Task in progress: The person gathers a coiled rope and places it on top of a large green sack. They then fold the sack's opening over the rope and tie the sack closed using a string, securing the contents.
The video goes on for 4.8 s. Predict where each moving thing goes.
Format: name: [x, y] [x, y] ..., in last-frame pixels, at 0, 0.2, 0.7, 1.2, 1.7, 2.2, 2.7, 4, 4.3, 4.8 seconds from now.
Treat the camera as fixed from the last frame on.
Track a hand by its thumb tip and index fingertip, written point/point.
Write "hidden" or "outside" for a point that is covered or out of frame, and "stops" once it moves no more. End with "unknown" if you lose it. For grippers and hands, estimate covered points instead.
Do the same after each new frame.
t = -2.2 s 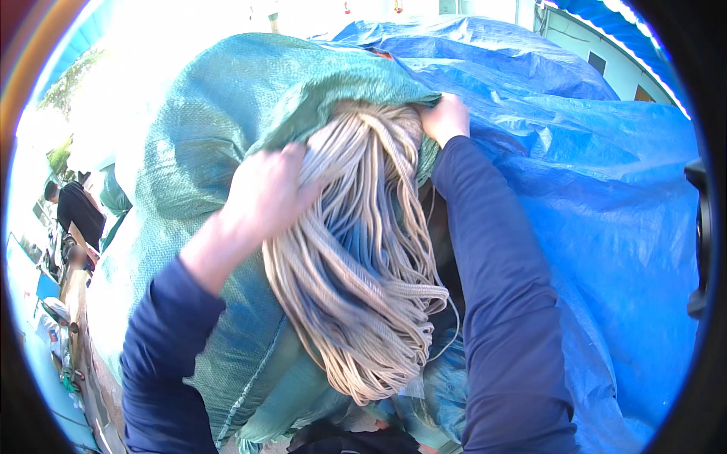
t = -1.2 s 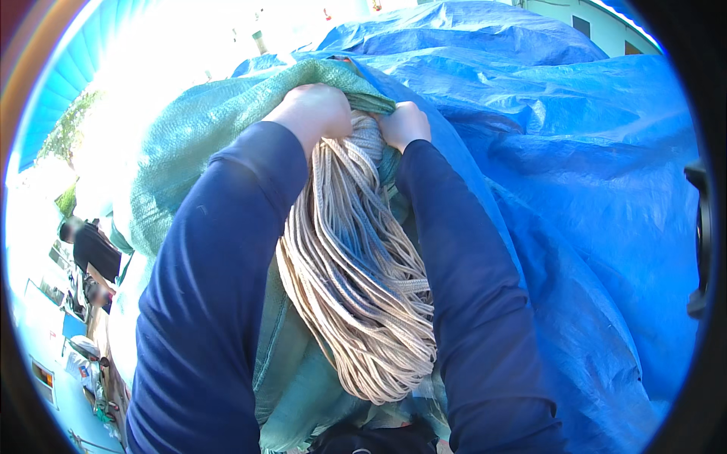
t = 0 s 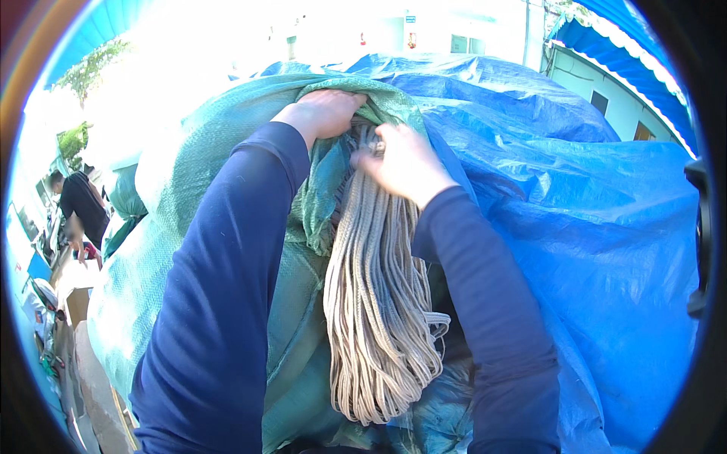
coiled beige rope bundle: [378, 278] [377, 283] [383, 279] [393, 281] [383, 281] [389, 283] [412, 267] [420, 238] [421, 229] [413, 224]
large green woven sack: [222, 136] [244, 132] [253, 152] [264, 153] [256, 148] [256, 141] [258, 148] [259, 140] [262, 136] [257, 152]
left hand: [348, 121]/[359, 103] [339, 160]/[344, 147] [351, 197]/[348, 162] [356, 197]/[366, 162] [366, 121]/[367, 107] [345, 150]/[347, 151] [358, 139]/[363, 143] [374, 159]/[386, 143] [381, 168]/[366, 152] [365, 217]/[359, 189]
right hand: [359, 157]/[382, 140] [374, 167]/[386, 154] [380, 171]/[404, 151] [392, 141]/[404, 138] [369, 195]/[397, 201] [373, 137]/[374, 140] [395, 147]/[403, 132] [405, 117]/[424, 107] [402, 117]/[422, 108] [402, 123]/[408, 115]

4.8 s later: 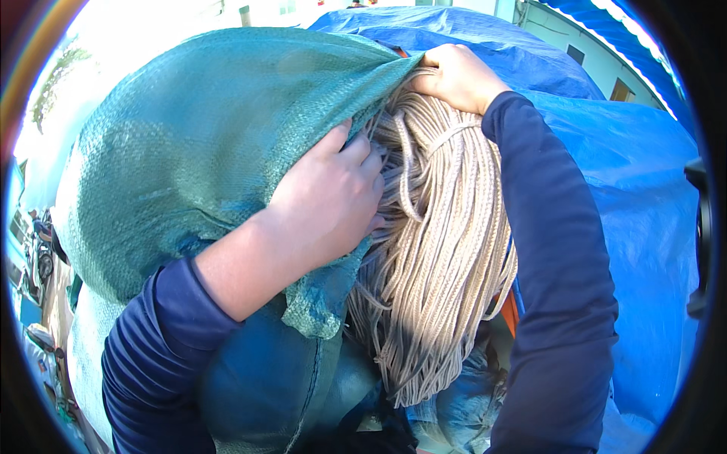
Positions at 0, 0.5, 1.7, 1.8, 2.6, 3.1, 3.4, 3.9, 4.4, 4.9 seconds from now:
coiled beige rope bundle: [443, 227] [442, 242] [454, 234] [453, 240] [446, 269] [470, 220] [461, 230] [498, 219] [439, 212] [466, 218]
large green woven sack: [210, 142] [208, 168] [188, 192] [172, 197] [167, 255] [139, 208] [147, 200] [261, 173] [315, 172] [176, 156]
left hand: [375, 223]/[361, 181] [379, 216]/[381, 150] [353, 190]/[369, 130] [354, 190]/[370, 126] [448, 178]/[444, 150] [377, 103]/[355, 87] [380, 76]/[369, 51] [469, 162]/[480, 145] [391, 89]/[406, 72] [450, 172]/[456, 151]
right hand: [410, 82]/[413, 72] [420, 82]/[426, 70] [500, 175]/[494, 128] [505, 189]/[515, 102] [458, 158]/[481, 110] [502, 76]/[499, 63] [497, 149]/[516, 105] [510, 93]/[501, 64] [494, 94]/[497, 54] [498, 75]/[477, 40]

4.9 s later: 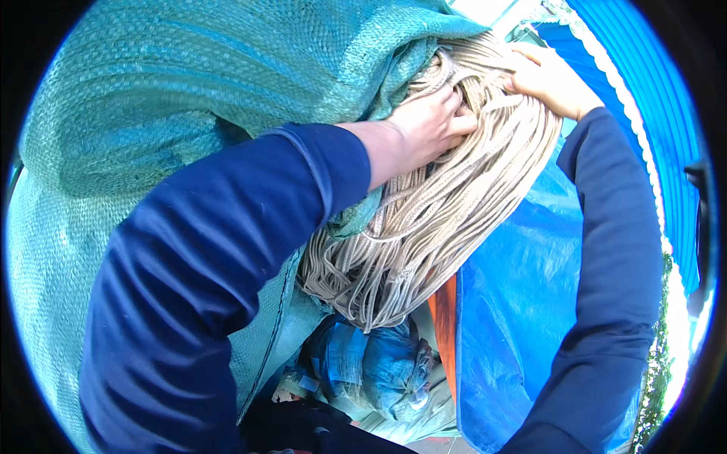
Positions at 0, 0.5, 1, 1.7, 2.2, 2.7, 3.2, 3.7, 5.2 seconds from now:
coiled beige rope bundle: [443, 187] [415, 192] [420, 181] [384, 226] [424, 244] [387, 262] [468, 221] [451, 167] [375, 239]
left hand: [437, 143]/[445, 128] [439, 100]/[429, 89] [390, 55]/[422, 53] [350, 163]/[375, 155] [344, 133]/[376, 93] [337, 165]/[371, 118] [425, 162]/[447, 139] outside [346, 104]/[381, 97]
right hand: [510, 85]/[501, 50] [464, 98]/[495, 67] [461, 108]/[472, 107] [387, 237]/[411, 225] [483, 201]/[503, 175] [405, 317]/[442, 293] [560, 144]/[560, 100] [558, 70]/[564, 45] [400, 262]/[405, 242]

